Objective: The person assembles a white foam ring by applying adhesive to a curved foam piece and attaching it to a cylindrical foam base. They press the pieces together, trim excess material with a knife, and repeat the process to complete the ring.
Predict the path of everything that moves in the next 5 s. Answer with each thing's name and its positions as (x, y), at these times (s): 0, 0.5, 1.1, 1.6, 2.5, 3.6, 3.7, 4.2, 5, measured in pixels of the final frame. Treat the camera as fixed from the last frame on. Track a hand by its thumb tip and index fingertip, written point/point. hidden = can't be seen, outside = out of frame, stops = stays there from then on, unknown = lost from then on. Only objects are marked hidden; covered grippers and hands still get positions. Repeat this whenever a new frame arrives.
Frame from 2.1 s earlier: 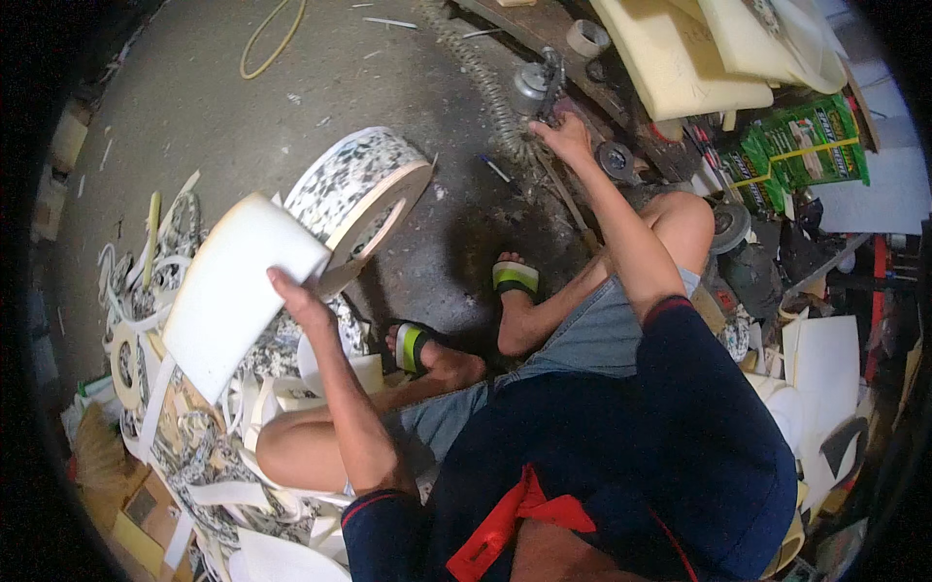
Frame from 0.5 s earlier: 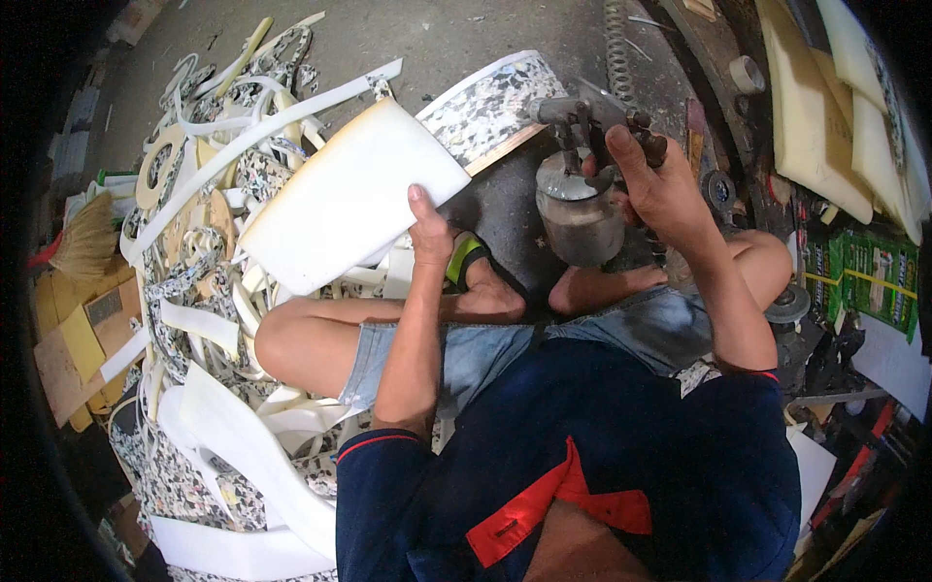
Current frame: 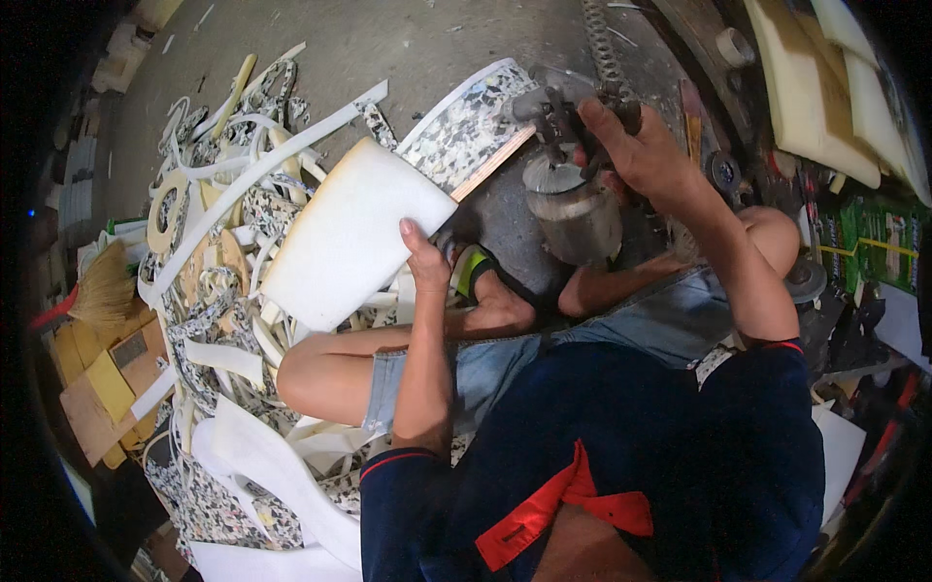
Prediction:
metal adhesive spray gun: (568, 179) (596, 141) (605, 176) (619, 155) (567, 223) (654, 88) (633, 113) (570, 120) (573, 121)
wide white foam strip: (354, 233) (352, 233) (351, 233) (351, 225) (353, 214) (269, 276) (266, 274) (278, 279) (283, 280)
speckled foam cylinder with wooden rim: (469, 131) (471, 129) (465, 124) (469, 124) (479, 116) (429, 157) stops
left hand: (399, 219)/(413, 203) (392, 220)/(401, 200) (389, 214)/(393, 197) (390, 209)/(389, 193) (388, 195)/(396, 178) (406, 219)/(380, 223) (402, 223)/(374, 222) (401, 227)/(375, 224) (409, 222)/(376, 213)
right hand: (574, 99)/(582, 151) (608, 68)/(610, 114) (629, 109)/(618, 139) (613, 96)/(621, 127) (585, 185)/(583, 205) (680, 53)/(678, 73) (657, 63)/(657, 89) (565, 52)/(581, 101) (582, 55)/(591, 99)

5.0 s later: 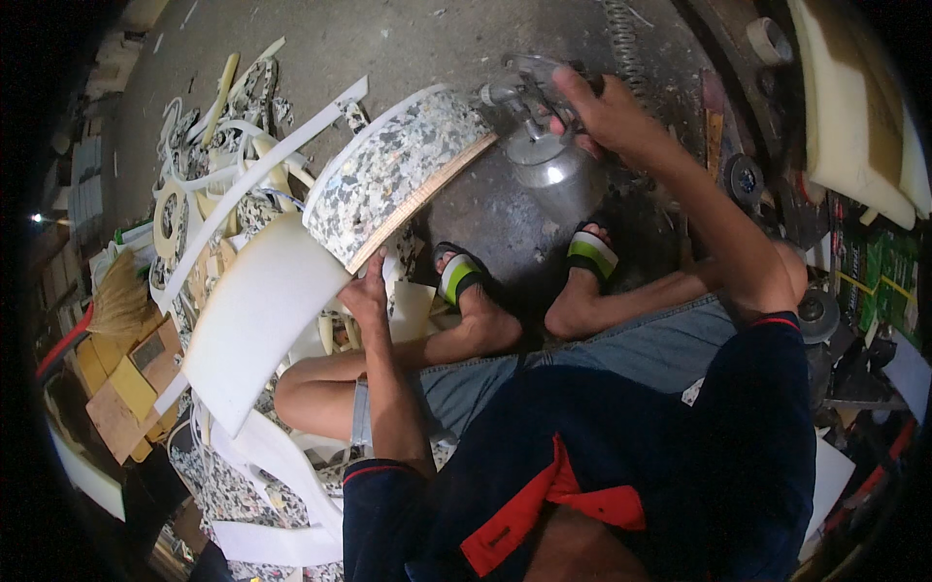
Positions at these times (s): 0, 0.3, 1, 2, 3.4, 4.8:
metal adhesive spray gun: (549, 148) (577, 156) (563, 211) (691, 49) (688, 61) (688, 61)
wide white foam strip: (265, 320) (255, 322) (248, 319) (188, 253) (363, 127) (421, 126)
speckled foam cylinder with wooden rim: (398, 175) (397, 172) (398, 167) (398, 161) (429, 180) (440, 193)
left hand: (381, 250)/(349, 240) (378, 249)/(344, 242) (376, 246)/(354, 242) (380, 239)/(342, 231) (409, 208)/(335, 184) (388, 217)/(321, 199)
right hand: (552, 71)/(573, 121) (583, 94)/(601, 137) (598, 148)/(594, 192) (701, 54)/(721, 48) unknown

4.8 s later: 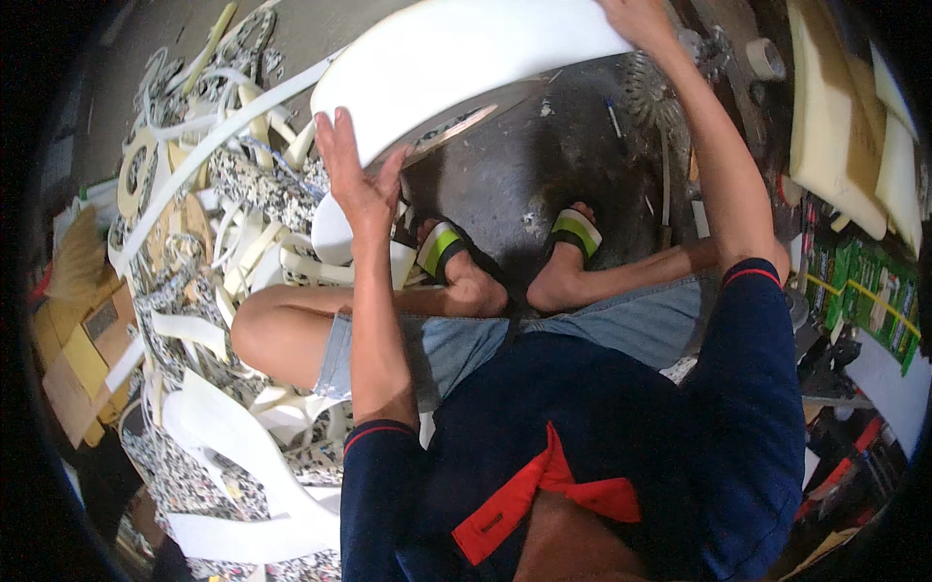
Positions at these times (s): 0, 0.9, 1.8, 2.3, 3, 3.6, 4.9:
wide white foam strip: (459, 58) (438, 61) (427, 61) (406, 75) (435, 61) (431, 57) (389, 108)
speckled foam cylinder with wooden rim: (466, 124) (448, 124) (437, 124) (437, 128) (474, 109) (438, 128) (472, 82)
left hand: (402, 146)/(341, 110) (391, 153)/(323, 118) (387, 155)/(322, 120) (402, 150)/(341, 115) (409, 146)/(340, 110) (309, 131)/(336, 122) (368, 156)/(327, 126)
right hand: outside (532, 14)/(545, 22) (507, 25)/(519, 42) (390, 57)/(431, 3) (345, 112)/(333, 65) (327, 100)/(330, 43) (536, 99)/(531, 68)

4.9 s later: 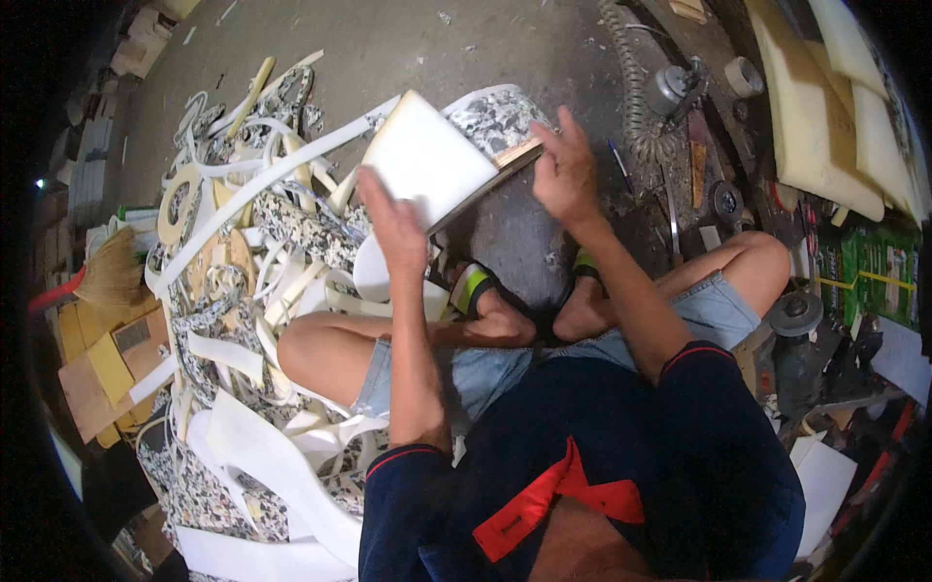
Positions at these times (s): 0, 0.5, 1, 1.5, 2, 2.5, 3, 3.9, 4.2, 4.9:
wide white foam strip: (425, 157) (458, 156) (453, 148) (442, 154) (462, 154) (450, 160) (444, 151) (439, 155) stops
speckled foam cylinder with wooden rim: (492, 134) (508, 182) (503, 177) (515, 138) stops
long knife with wooden handle: (673, 230) (673, 230) (673, 230) (673, 230) (697, 282) (714, 326) (613, 202) (523, 201) (520, 199) (499, 173)
left hand: (410, 196)/(372, 172) (494, 208)/(431, 150) (477, 198)/(431, 142) (458, 193)/(406, 148) (459, 143)/(409, 120) (462, 138)/(426, 112) (464, 124)/(427, 96) (466, 128)/(429, 99) stops
right hand: (545, 144)/(539, 118) (441, 120)/(470, 100) (438, 107)/(461, 85) (793, 130)/(793, 130) (680, 285)/(690, 276) (711, 342)/(721, 326) (641, 311)/(657, 255) (559, 289)/(551, 232) (567, 291)/(550, 238) (551, 267)/(535, 210)

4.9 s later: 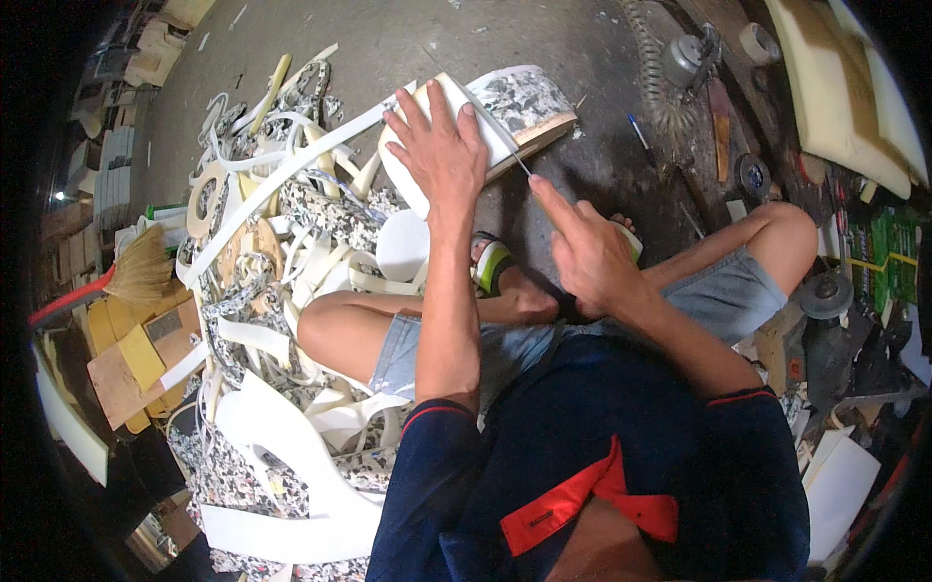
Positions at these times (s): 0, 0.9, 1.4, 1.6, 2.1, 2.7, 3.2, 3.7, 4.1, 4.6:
long knife with wooden handle: (507, 145) (500, 134) (503, 142) (495, 136) (507, 155) (510, 93) (495, 88) (671, 105) (784, 146) hidden
left hand: (468, 109)/(430, 85) (465, 112)/(433, 86) (460, 112)/(430, 85) (455, 108)/(426, 84) (446, 108)/(416, 86) (446, 129)/(395, 111) (459, 142)/(414, 127) (489, 169)/(434, 142) (503, 171)/(438, 124) (502, 183)/(434, 131)
right hand: (564, 239)/(544, 181) (558, 222)/(536, 164) (566, 239)/(543, 184) (559, 233)/(538, 181) (570, 251)/(553, 197) (526, 168)/(545, 148) (512, 152)/(524, 125) outside (779, 198)/(792, 178) (829, 205)/(828, 201)

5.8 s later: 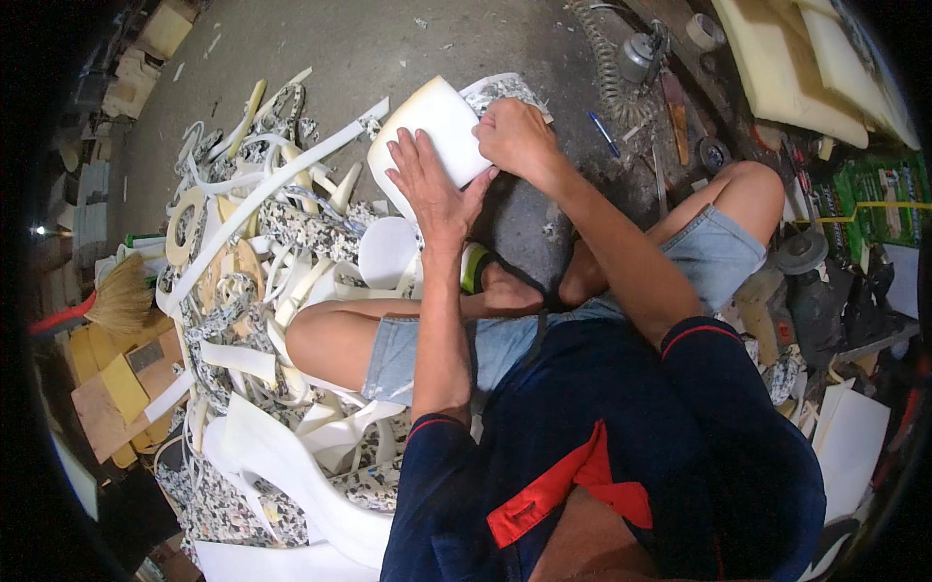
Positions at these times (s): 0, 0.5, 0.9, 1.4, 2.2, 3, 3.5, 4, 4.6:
metal adhesive spray gun: (641, 55) (641, 55) (641, 55) (653, 58) (565, 162) (545, 182) (576, 153) (582, 176) (547, 204)
wide white foam strip: (434, 134) (398, 124) (415, 140) (407, 152) (408, 156) (406, 163) (399, 169) (399, 158) (405, 148)
right hand: (479, 131)/(489, 133) (405, 178)/(407, 161) (594, 94)/(608, 91) (650, 67)/(664, 70) (594, 136)/(595, 158) (553, 115)/(556, 151) (589, 90)/(583, 124) (584, 116)/(586, 144) (548, 169)/(558, 195)

